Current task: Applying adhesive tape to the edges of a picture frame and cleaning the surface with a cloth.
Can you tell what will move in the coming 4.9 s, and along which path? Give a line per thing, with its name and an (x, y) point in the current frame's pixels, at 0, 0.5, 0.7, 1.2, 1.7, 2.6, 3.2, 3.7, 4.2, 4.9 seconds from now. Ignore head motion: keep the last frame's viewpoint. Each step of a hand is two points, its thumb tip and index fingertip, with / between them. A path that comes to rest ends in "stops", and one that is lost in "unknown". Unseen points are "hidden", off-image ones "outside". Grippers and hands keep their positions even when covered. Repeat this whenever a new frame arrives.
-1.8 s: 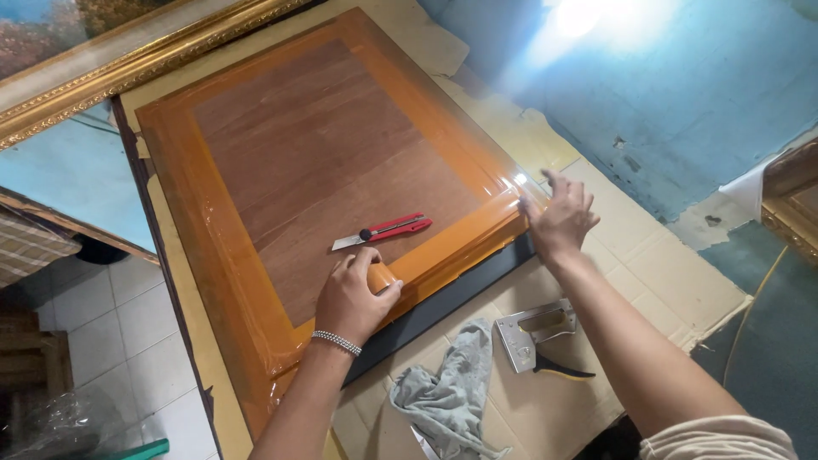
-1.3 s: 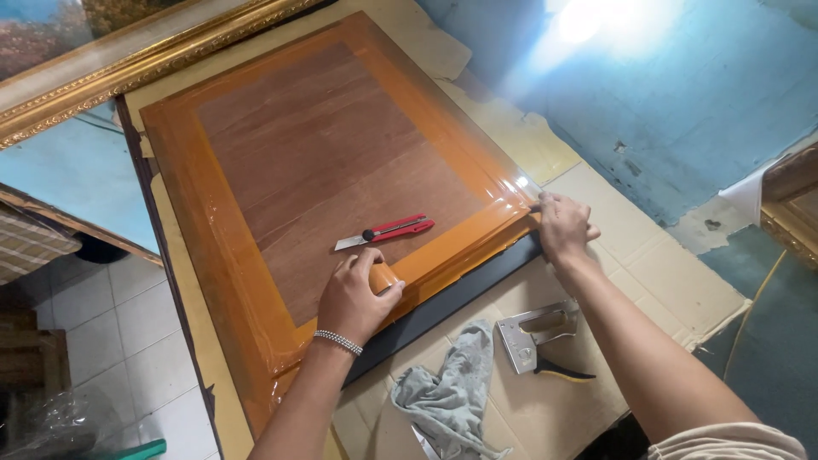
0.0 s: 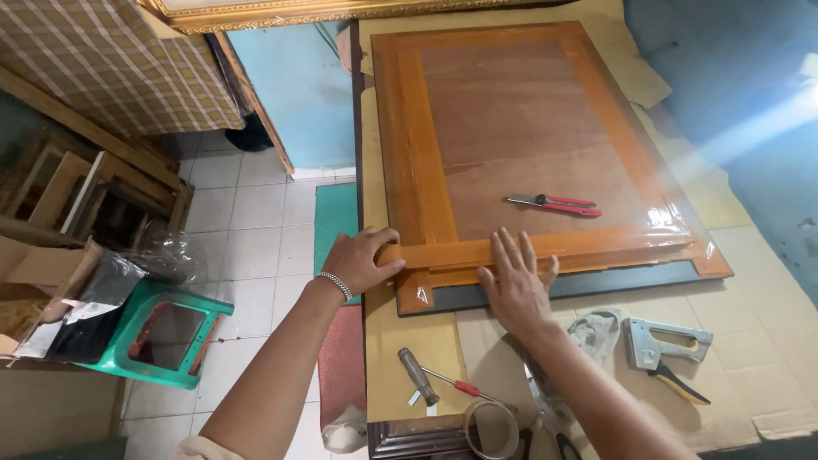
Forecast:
roll of orange-brown adhesive tape: (385, 257) (394, 254) (389, 256) (412, 253) (512, 121) (380, 262) (386, 258) (390, 262) (376, 268) (378, 254)
red utility knife: (556, 204) (556, 204) (556, 204) (556, 204) (556, 204) (556, 204) (556, 204) (556, 204) (556, 204) (488, 232)
left hand: (401, 263)/(398, 243) (406, 262)/(400, 248) (404, 267)/(398, 249) (434, 268)/(410, 246) (536, 88)/(506, 90) (393, 252)/(388, 246) (397, 253)/(390, 248) (395, 249)/(387, 251) (389, 252)/(352, 245) (391, 240)/(357, 242)
right hand: (479, 268)/(493, 237) (503, 268)/(518, 239) (573, 251)/(603, 235) (498, 283)/(520, 256) (630, 265)/(636, 241) (507, 279)/(511, 243) (432, 282)/(432, 248) (640, 238)/(667, 223) (398, 303)/(409, 265) (486, 262)/(498, 251)

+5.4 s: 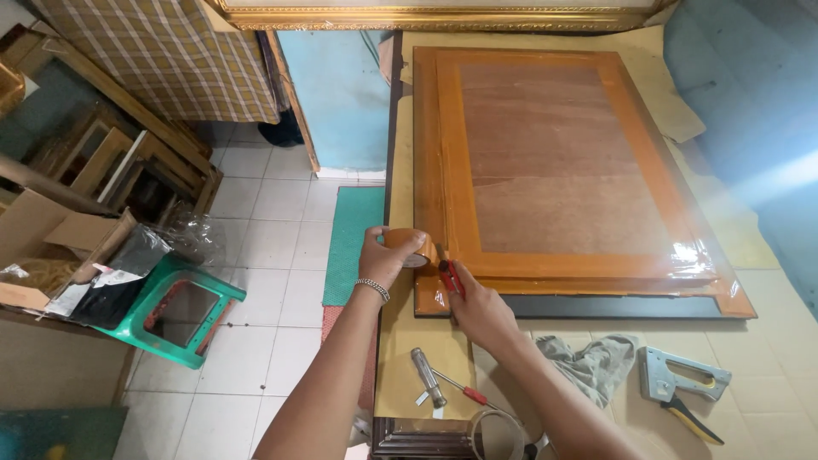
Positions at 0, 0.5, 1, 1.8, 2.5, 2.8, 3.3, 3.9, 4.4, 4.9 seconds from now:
roll of orange-brown adhesive tape: (406, 248) (393, 247) (383, 270) (396, 262) (499, 294) (463, 276) (510, 257) (579, 248) (562, 247) (518, 282)
red utility knife: (449, 275) (509, 219) (521, 222) stops
grey cloth: (592, 367) (592, 367) (592, 367) (592, 367) (659, 301) (562, 277) (720, 292) (737, 279) (609, 291) (592, 359)
left hand: (427, 238)/(392, 229) (398, 232)/(381, 243) (386, 253)/(371, 267) (403, 265)/(392, 285) (500, 304)/(492, 307) (462, 285)/(455, 296) (511, 264)/(509, 277) (575, 264)/(563, 274) (553, 256)/(544, 269) (505, 284)/(498, 290)
right hand: (449, 295)/(451, 264) (523, 226)/(526, 230) (441, 261)/(459, 232) (497, 257)/(492, 250) (659, 293)/(685, 268) (514, 285)/(520, 259) (663, 309)/(682, 264) (705, 290)/(710, 259) (584, 292)/(582, 267) (579, 358)/(592, 320)

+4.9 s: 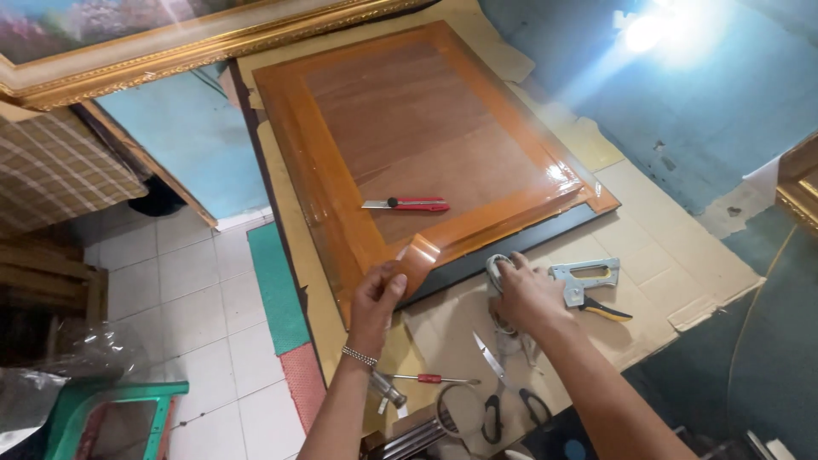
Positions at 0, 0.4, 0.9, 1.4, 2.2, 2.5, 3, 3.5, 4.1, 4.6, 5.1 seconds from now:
roll of orange-brown adhesive tape: (414, 264) (376, 292) (387, 307) (471, 243) (491, 234) (491, 233) (489, 235) stops
left hand: (403, 271)/(400, 279) (375, 308)/(367, 319) (393, 328)/(375, 311) (486, 255)/(467, 228) (505, 240)/(492, 220) (504, 241)/(491, 221) (502, 243)/(489, 224) stops
right hand: (498, 304)/(497, 266) (383, 285)/(392, 266) (405, 283)/(412, 281) (613, 173)/(614, 175) (608, 178)/(607, 186) (601, 184)/(604, 187) (599, 188)/(603, 191) (597, 188)/(603, 189) (592, 184)/(630, 178) (586, 179)/(613, 189) (601, 176)/(611, 188)

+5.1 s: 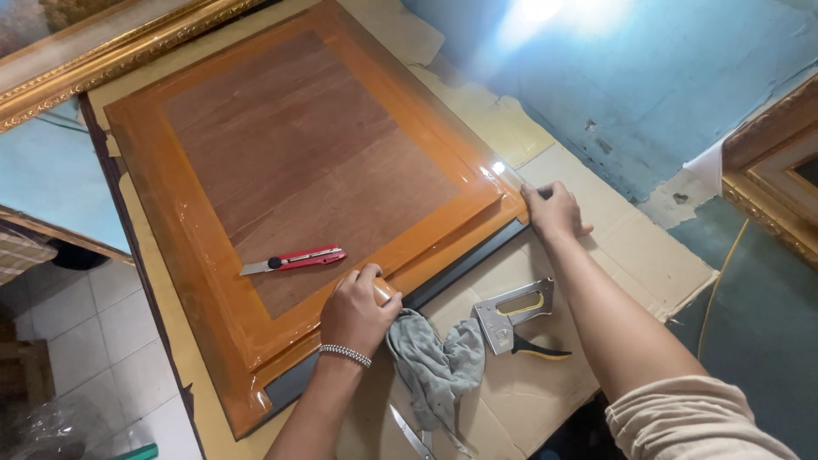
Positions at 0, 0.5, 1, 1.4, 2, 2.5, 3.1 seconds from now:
roll of orange-brown adhesive tape: (381, 293) (382, 289) (223, 403) (183, 438) outside (183, 432) (201, 416)
grey cloth: (435, 360) (435, 360) (435, 360) (419, 378) (375, 356) (369, 356) (285, 408)
left hand: (398, 299)/(379, 276) (397, 296)/(379, 274) (217, 438)/(220, 376) (197, 453)/(186, 419) outside/(179, 434) (203, 441)/(193, 414) (215, 418)/(203, 404)
right hand: (522, 183)/(538, 192) (488, 223)/(503, 197) (457, 254)/(469, 236) (405, 353)/(397, 330) (370, 333)/(366, 310) (365, 332)/(358, 309) (249, 440)/(223, 420)

